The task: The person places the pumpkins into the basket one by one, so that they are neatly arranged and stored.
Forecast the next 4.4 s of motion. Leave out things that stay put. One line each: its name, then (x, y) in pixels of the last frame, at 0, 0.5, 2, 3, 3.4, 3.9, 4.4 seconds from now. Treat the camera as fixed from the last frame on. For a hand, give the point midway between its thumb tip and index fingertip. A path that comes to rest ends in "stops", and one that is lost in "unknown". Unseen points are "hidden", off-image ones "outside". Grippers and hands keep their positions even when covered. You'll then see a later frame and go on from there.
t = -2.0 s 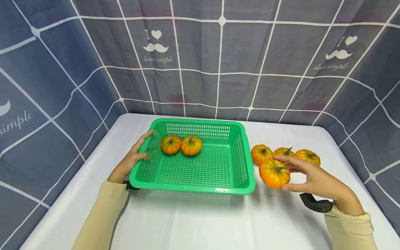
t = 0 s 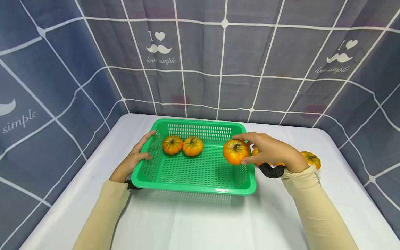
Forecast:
small orange pumpkin: (236, 151) (225, 147) (212, 148) stops
right hand: (237, 152) (226, 147) (213, 147) (216, 141) (219, 139) (229, 136) (244, 133)

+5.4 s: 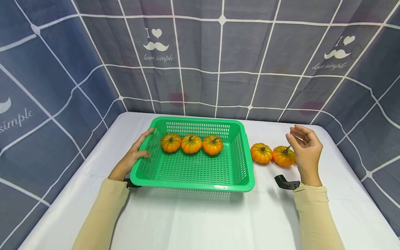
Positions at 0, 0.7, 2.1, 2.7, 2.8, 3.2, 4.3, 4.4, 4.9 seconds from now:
small orange pumpkin: (305, 158) (305, 158) (306, 158) (310, 154) (311, 152) (309, 147) (282, 144) (280, 144) (266, 146)
right hand: (292, 130) (324, 135) (311, 158) (317, 154) (318, 152) (315, 146) (288, 143) (285, 143) (272, 145)

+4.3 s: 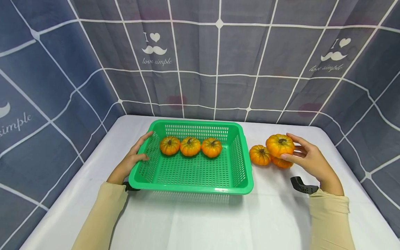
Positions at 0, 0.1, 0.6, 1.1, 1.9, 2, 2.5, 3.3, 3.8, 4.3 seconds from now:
small orange pumpkin: (280, 146) (278, 146) (264, 148) (250, 148) (226, 150) (223, 150) (208, 154) (192, 158) (183, 165) (174, 169)
right hand: (286, 145) (284, 145) (271, 147) (255, 148) (229, 148) (226, 149) (209, 153) (192, 156) (181, 163) (172, 166)

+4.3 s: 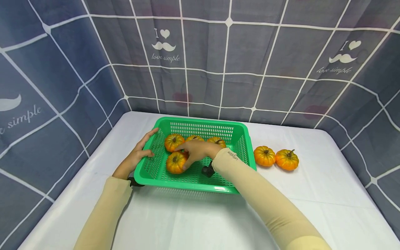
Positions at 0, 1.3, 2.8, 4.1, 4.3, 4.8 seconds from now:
small orange pumpkin: (177, 162) (167, 157) stops
right hand: (176, 160) (171, 154) (194, 142) (243, 132) (252, 132) (270, 131)

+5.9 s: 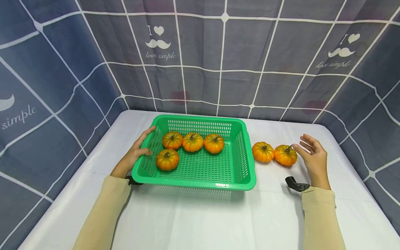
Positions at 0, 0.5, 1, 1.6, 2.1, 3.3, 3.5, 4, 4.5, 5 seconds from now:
small orange pumpkin: (286, 155) (286, 155) (286, 155) (287, 152) (289, 147) (273, 145) (267, 147) (256, 148) (242, 149) (232, 152)
right hand: (300, 140) (298, 149) (290, 153) (291, 152) (294, 147) (277, 145) (272, 146) (259, 148) (245, 148) (233, 150)

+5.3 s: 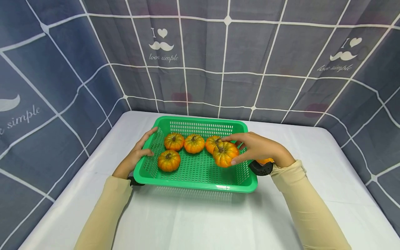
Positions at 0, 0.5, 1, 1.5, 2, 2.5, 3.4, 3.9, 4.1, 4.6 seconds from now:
small orange pumpkin: (226, 154) (213, 155) (204, 157) (199, 162) (193, 162) stops
right hand: (225, 153) (212, 154) (204, 156) (198, 160) (194, 161) (194, 160) (205, 150) (222, 143) (230, 142) (248, 139)

